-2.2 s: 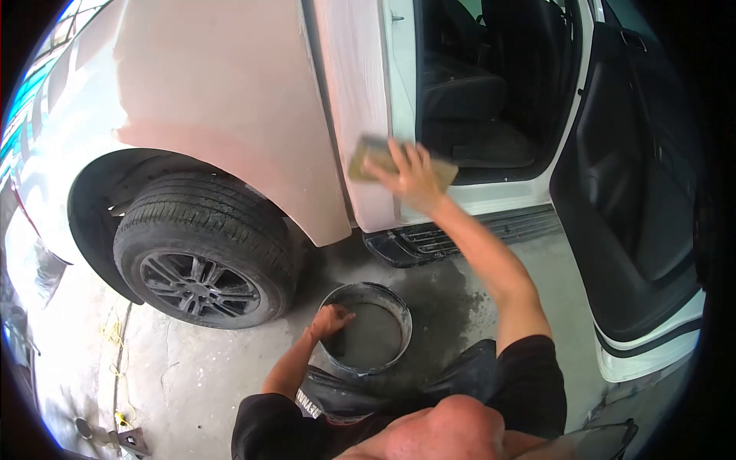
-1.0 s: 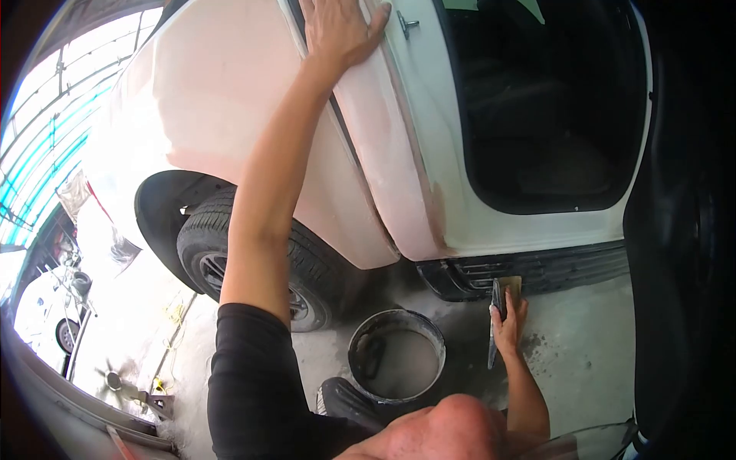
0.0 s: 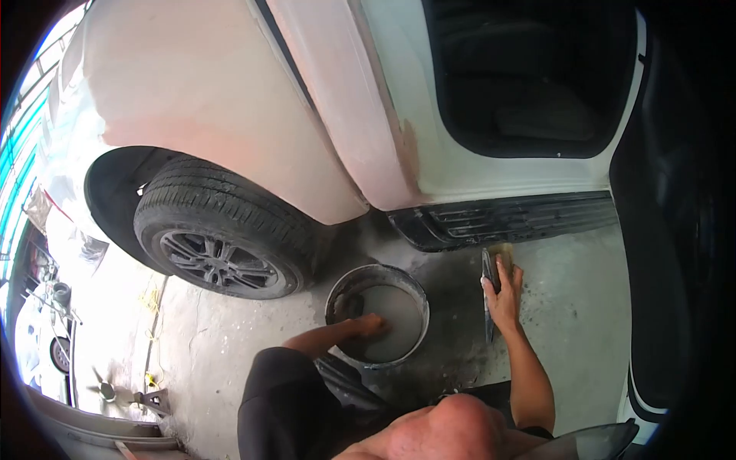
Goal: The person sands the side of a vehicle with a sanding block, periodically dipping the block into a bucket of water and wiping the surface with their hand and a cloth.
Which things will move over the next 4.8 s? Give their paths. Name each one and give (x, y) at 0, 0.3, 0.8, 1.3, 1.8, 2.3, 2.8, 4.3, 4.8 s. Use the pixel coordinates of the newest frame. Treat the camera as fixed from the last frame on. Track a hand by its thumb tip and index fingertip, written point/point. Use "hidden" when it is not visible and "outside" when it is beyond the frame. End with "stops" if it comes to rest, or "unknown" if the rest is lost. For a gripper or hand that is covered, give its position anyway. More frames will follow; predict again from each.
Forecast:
long sanding block wrapped in tan sandpaper: (495, 285) (490, 289) (487, 278) (476, 274) (464, 278) (469, 276) (461, 275) (478, 280) (476, 279)
left hand: (385, 330)/(382, 328) (389, 335)/(388, 334) (370, 57)/(353, 53) unknown
right hand: (485, 281)/(500, 256) (479, 288)/(494, 262) (476, 274)/(490, 248) (466, 271)/(480, 244) (451, 279)/(463, 250) (458, 275)/(471, 245) (448, 275)/(459, 246) (466, 278)/(479, 250) (464, 277)/(476, 248)

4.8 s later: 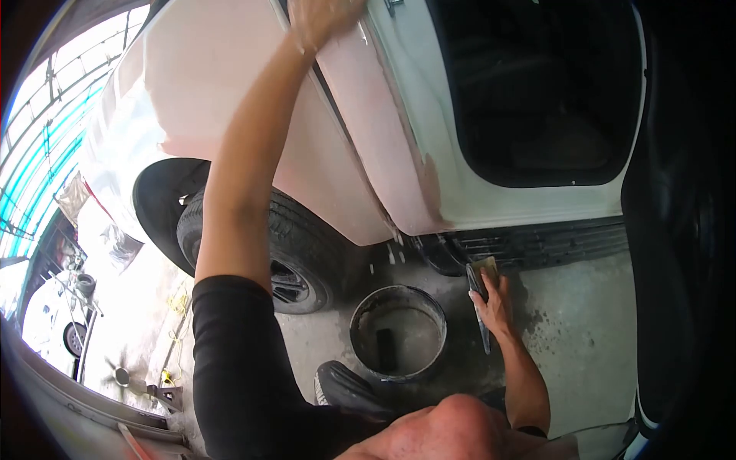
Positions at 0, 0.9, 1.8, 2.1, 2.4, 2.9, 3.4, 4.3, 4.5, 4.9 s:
long sanding block wrapped in tan sandpaper: (483, 297) (449, 293) (455, 292) (452, 293) (463, 291) (460, 291) (451, 304) (434, 318) (400, 210) (397, 150)
left hand: outside (445, 207)/(409, 165) (417, 121)/(370, 81) (424, 162)/(384, 121) (385, 7)/outside (402, 57)/(353, 12) (430, 196)/(409, 152) (403, 335)/(402, 335) (392, 324)/(392, 322) (397, 338)/(396, 336)
right hand: (473, 295)/(484, 269) (440, 297)/(447, 270) (445, 295)/(452, 267) (442, 295)/(449, 266) (451, 293)/(460, 265) (448, 294)/(456, 266) (438, 311)/(440, 284) (408, 337)/(400, 323) (388, 224)/(364, 196) (392, 158)/(360, 138)

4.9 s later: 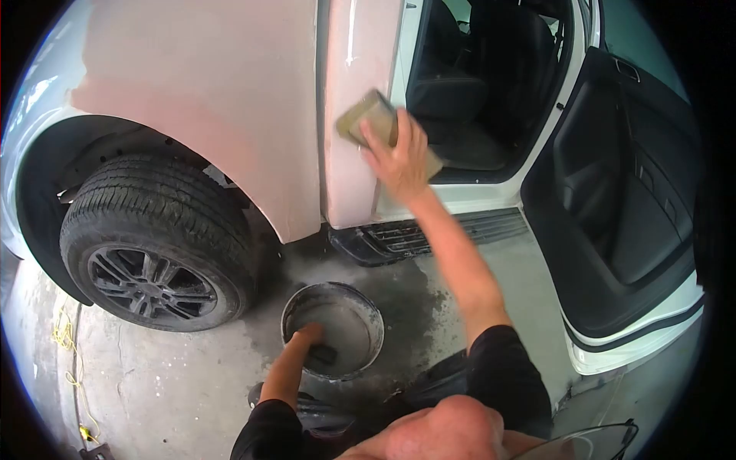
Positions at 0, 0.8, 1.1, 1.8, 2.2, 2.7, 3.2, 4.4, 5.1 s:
long sanding block wrapped in tan sandpaper: (388, 140) (394, 101) (439, 41) (403, 103) (400, 54) (387, 80) (384, 84) (400, 50) (375, 140)
right hand: (368, 148)/(360, 122) (368, 113)/(363, 85) outside (376, 107)/(375, 75) (371, 59)/(375, 21) (347, 90)/(343, 48) (355, 92)/(350, 55) (354, 29)/outside (352, 142)/(331, 126)

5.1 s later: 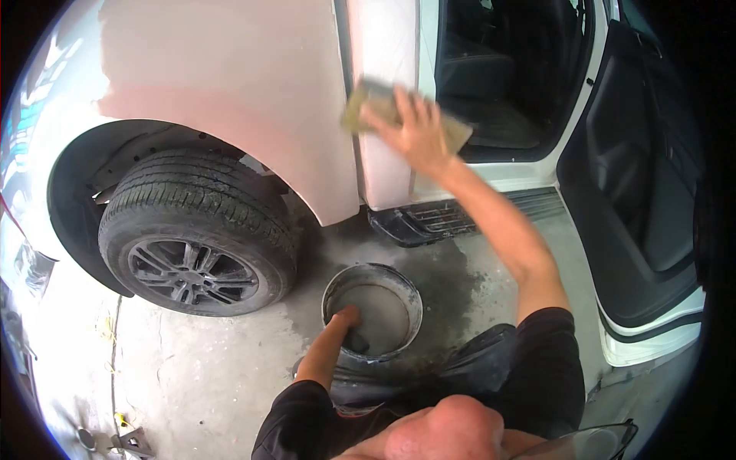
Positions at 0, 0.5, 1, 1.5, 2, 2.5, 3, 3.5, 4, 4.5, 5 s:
long sanding block wrapped in tan sandpaper: (406, 121) (410, 64) (401, 30) outside outside outside (442, 5) (456, 5) outside outside (419, 30)
right hand: (384, 124)/(361, 109) (383, 68)/(362, 45) (369, 36)/(350, 6) outside outside outside outside outside outside outside (389, 34)/outside

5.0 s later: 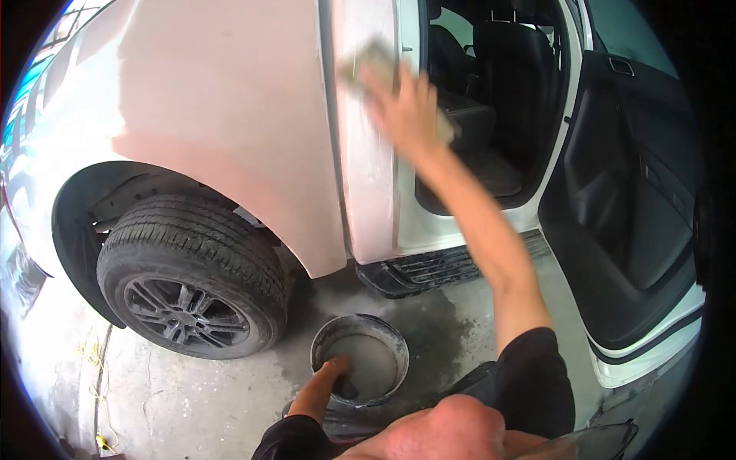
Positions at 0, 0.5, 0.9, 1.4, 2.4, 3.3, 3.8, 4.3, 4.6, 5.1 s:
long sanding block wrapped in tan sandpaper: (397, 97) (386, 112) (398, 58) (391, 83) (391, 90) (392, 83) (402, 103) (403, 108) (455, 254) (494, 318)
left hand: (350, 370)/(346, 368) (347, 369)/(343, 367) (347, 369)/(344, 367) (349, 368)/(345, 367) (350, 366)/(344, 364) (348, 370)/(343, 367) (352, 370)/(347, 365) (350, 376)/(346, 373) (347, 377)/(342, 372) (367, 363)/(362, 364)
right hand: (371, 101)/(360, 69) (361, 120)/(346, 89) (359, 58)/(348, 25) (355, 83)/(345, 48) (361, 98)/(352, 67) (364, 86)/(362, 52) (376, 107)/(373, 73) (383, 116)/(374, 88) (442, 267)/(433, 247) (483, 317)/(490, 294)

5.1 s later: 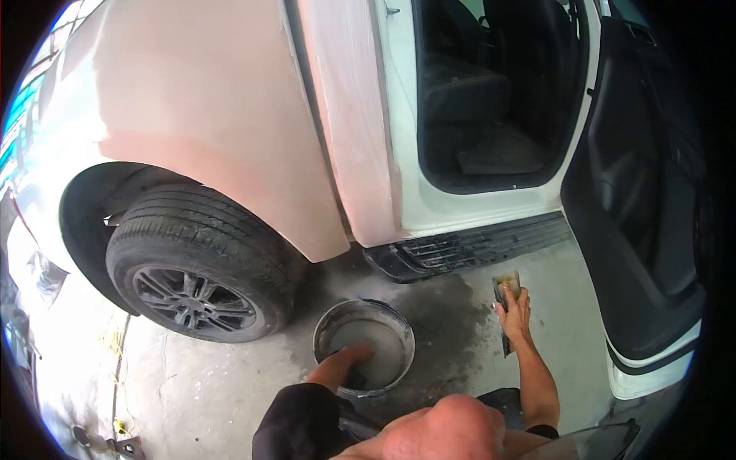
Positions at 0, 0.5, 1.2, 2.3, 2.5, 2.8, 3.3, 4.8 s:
long sanding block wrapped in tan sandpaper: (508, 309) (485, 305) (476, 308) (482, 321) (480, 313) (472, 309) (469, 306) (465, 306)
small black sanding block: (354, 377) (369, 366) stops
left hand: (376, 348)/(372, 349) (380, 107)/(397, 69) (394, 77)/(389, 17) (370, 352)/(367, 351) (373, 301)/(385, 292) (381, 174)/(386, 123) outside outside
right hand: (496, 308)/(505, 283) (474, 306)/(481, 282) (465, 309)/(469, 287) (472, 322)/(475, 299) (470, 314)/(474, 291) (462, 312)/(466, 287) (460, 309)/(464, 286) (455, 309)/(459, 287)

